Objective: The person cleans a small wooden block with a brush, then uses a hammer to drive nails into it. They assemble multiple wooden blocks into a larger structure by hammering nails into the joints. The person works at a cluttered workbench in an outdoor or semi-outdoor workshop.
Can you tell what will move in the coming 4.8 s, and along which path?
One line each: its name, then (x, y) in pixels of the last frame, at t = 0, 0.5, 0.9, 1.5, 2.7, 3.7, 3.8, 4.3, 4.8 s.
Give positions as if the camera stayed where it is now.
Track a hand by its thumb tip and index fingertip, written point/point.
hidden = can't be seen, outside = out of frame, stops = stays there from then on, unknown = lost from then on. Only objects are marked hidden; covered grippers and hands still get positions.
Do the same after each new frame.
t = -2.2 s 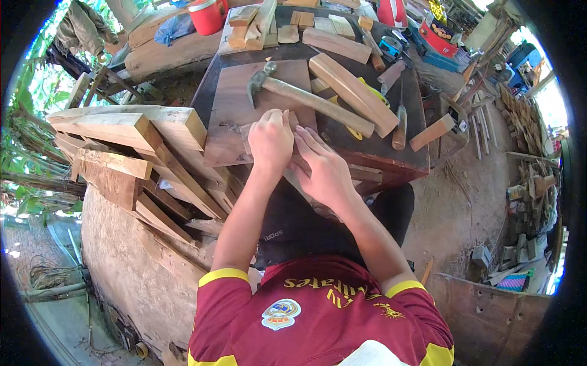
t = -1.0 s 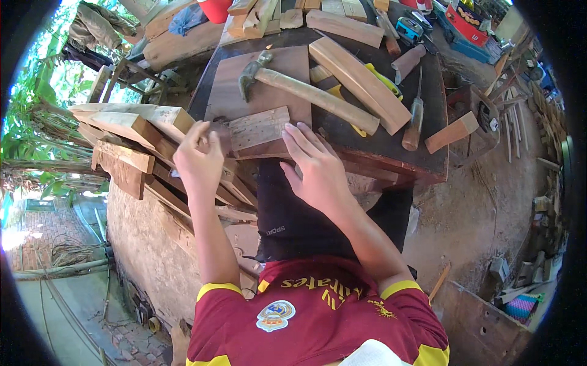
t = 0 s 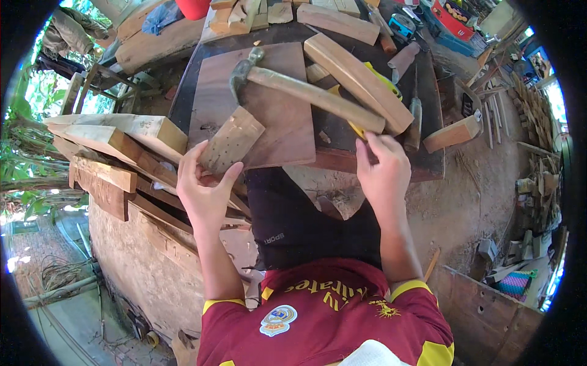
small wooden block with nail holes: (231, 141) (232, 142) (230, 142) (229, 141) (312, 152) (342, 152) (336, 153) (334, 150) (332, 155)
yellow-handled paintbrush: (335, 91) (340, 105) (334, 116) (378, 166) (369, 161) (402, 163) (410, 165) (367, 180) (367, 159)
left hand: (237, 165)/(206, 142) (239, 164)/(209, 143) (237, 164)/(207, 144) (237, 162)/(206, 141) (300, 177)/(282, 145) (319, 172)/(330, 160) (314, 177)/(326, 166) (309, 183)/(322, 179) (312, 186)/(321, 183)
right hand: (362, 140)/(369, 133) (358, 133)/(369, 124) (347, 149)/(357, 131) (401, 207)/(407, 189) (373, 165)/(376, 160) (411, 168)/(412, 159) (422, 175)/(424, 163) (383, 189)/(385, 175) (373, 170)/(377, 159)

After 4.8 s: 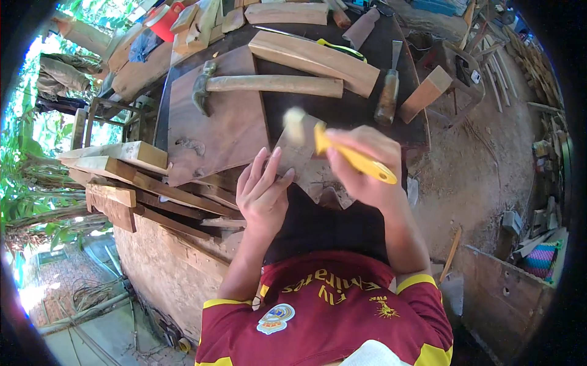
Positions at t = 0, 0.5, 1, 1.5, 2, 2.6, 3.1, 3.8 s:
small wooden block with nail holes: (298, 145) (297, 138) (297, 144) (292, 136) (316, 148) (326, 148) (313, 142) (309, 149)
yellow-handled paintbrush: (330, 143) (341, 172) (369, 149) (372, 159) (373, 171) (360, 191) (378, 148) (357, 157)
left hand: (282, 179)/(290, 174) (281, 173)/(284, 163) (273, 165)/(266, 162) (283, 169)/(278, 146) (317, 188)/(304, 151) (311, 182)/(305, 158) (302, 170)/(288, 141) (297, 175)/(286, 148)
right hand: (330, 153)/(330, 141) (352, 175)/(346, 161) (371, 160)/(376, 145) (377, 175)/(382, 161) (383, 177)/(391, 167) (367, 216)/(370, 187) (381, 171)/(385, 153) (370, 163)/(371, 152)

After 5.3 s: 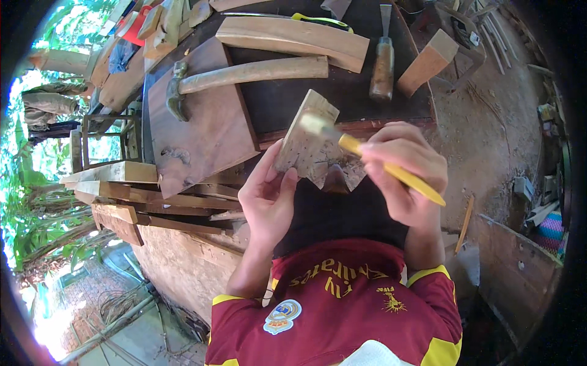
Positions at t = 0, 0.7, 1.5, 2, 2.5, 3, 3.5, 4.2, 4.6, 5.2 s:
small wooden block with nail holes: (305, 137) (296, 134) (310, 116) (310, 116) (310, 116) (311, 110) (295, 145) (345, 164) (242, 82) (180, 26)
yellow-handled paintbrush: (356, 146) (344, 180) (359, 144) (352, 148) (367, 152) (411, 174) (393, 154) (428, 147) (390, 185) (413, 171)
left hand: (293, 170)/(277, 138) (289, 168)/(276, 143) (180, 197)/(177, 179) unknown
right hand: (370, 154)/(370, 142) (352, 193)/(352, 180) (363, 157)/(367, 142) (359, 164)/(360, 152) (372, 166)/(375, 153) (418, 195)/(422, 174) (402, 176)/(405, 157) (433, 172)/(436, 157) (403, 181)/(398, 182) (427, 168)/(421, 169)

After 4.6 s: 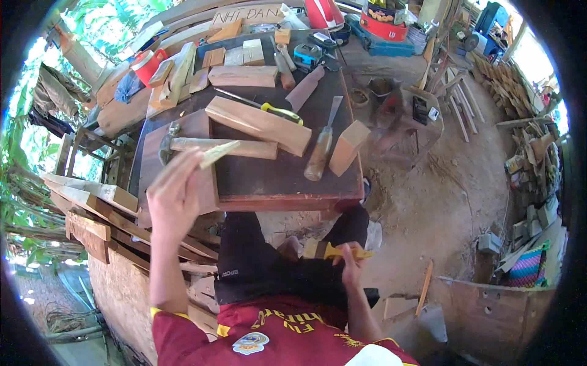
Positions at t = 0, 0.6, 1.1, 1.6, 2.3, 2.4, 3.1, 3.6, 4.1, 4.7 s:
small wooden block with nail holes: (216, 154) (185, 91) (189, 76) (198, 78) (193, 79) stops
yellow-handled paintbrush: (333, 251) (357, 240) (374, 231) (400, 234) (261, 101) (242, 85) (134, 107) (140, 105) (131, 119) (127, 130)
left hand: (191, 171)/(200, 154) (173, 102)/(173, 94) (185, 86)/(184, 86) (195, 90)/(196, 88) (185, 198)/(181, 188) (187, 199)/(182, 188) (193, 202)/(188, 189) (190, 225)/(188, 212) (167, 235)/(161, 227) (188, 249)/(169, 232)
right hand: (345, 248)/(340, 248) (370, 237)/(365, 239) (386, 231)/(381, 232) (411, 233)/(404, 233) (277, 100)/(275, 97) (253, 75)/(250, 80) (126, 105)/(139, 107) (129, 103)/(146, 104) (122, 113)/(137, 115) (116, 126)/(132, 127)

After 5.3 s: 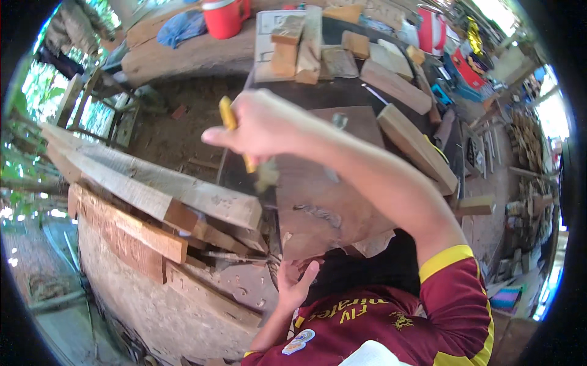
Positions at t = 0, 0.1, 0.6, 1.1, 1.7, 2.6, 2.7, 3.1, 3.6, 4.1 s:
yellow-handled paintbrush: (246, 156) (231, 151) (256, 114) (280, 83) (290, 67) (429, 181) (426, 208) (426, 227) (407, 234) (293, 272)
flat square brown wooden board: (330, 188) (330, 186) (324, 183) (322, 189) (327, 187) (321, 177) (315, 175) (315, 172) (317, 168) (317, 168)
left hand: (314, 263)/(309, 247) (318, 261)/(321, 250) (301, 250)/(306, 244) (289, 257)/(299, 266) (298, 252)/(308, 266) (310, 238)/(323, 245) (303, 234)/(316, 241) (302, 226)/(311, 239) (247, 214)/(242, 225) (237, 268)/(231, 278)
right hand: (207, 136)/(252, 150) (203, 138)/(235, 155) (331, 88)/(340, 92) (273, 83)/(283, 89) (272, 63)/(284, 70) (463, 185)/(443, 179) (456, 212)/(438, 206) (452, 235)/(438, 226) (418, 247)/(420, 236) (311, 290)/(307, 282)

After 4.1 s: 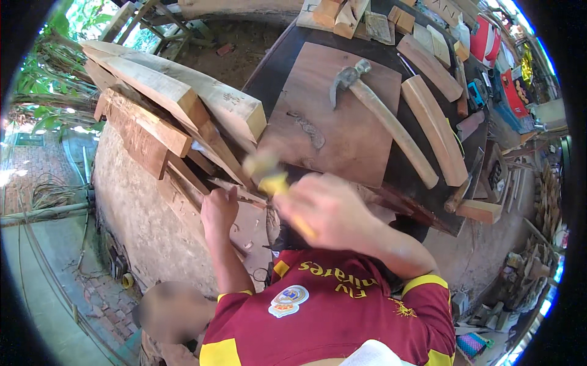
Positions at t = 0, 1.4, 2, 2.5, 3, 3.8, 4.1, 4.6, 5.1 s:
yellow-handled paintbrush: (276, 187) (320, 237) (404, 190) (445, 219) (422, 181) (433, 158) stops
claw hammer with wooden handle: (391, 124) (391, 124) (391, 124) (391, 124) (391, 124) (382, 128) (377, 126) (397, 114) (469, 163)
left hand: (233, 189)/(225, 198) (246, 171)/(240, 162) (262, 169)/(256, 159) (318, 174)/(278, 134) (311, 170)/(272, 136) (324, 183)/(284, 138) (323, 185)/(291, 141) (329, 185)/(300, 143) (346, 150)/(329, 96)
right hand: (288, 214)/(286, 204) (318, 261)/(315, 246) (381, 216)/(393, 197) (425, 246)/(435, 229) (397, 206)/(406, 191) (397, 174)/(417, 159) (400, 161)/(411, 143) (421, 151)/(433, 132) (434, 197)/(440, 187)

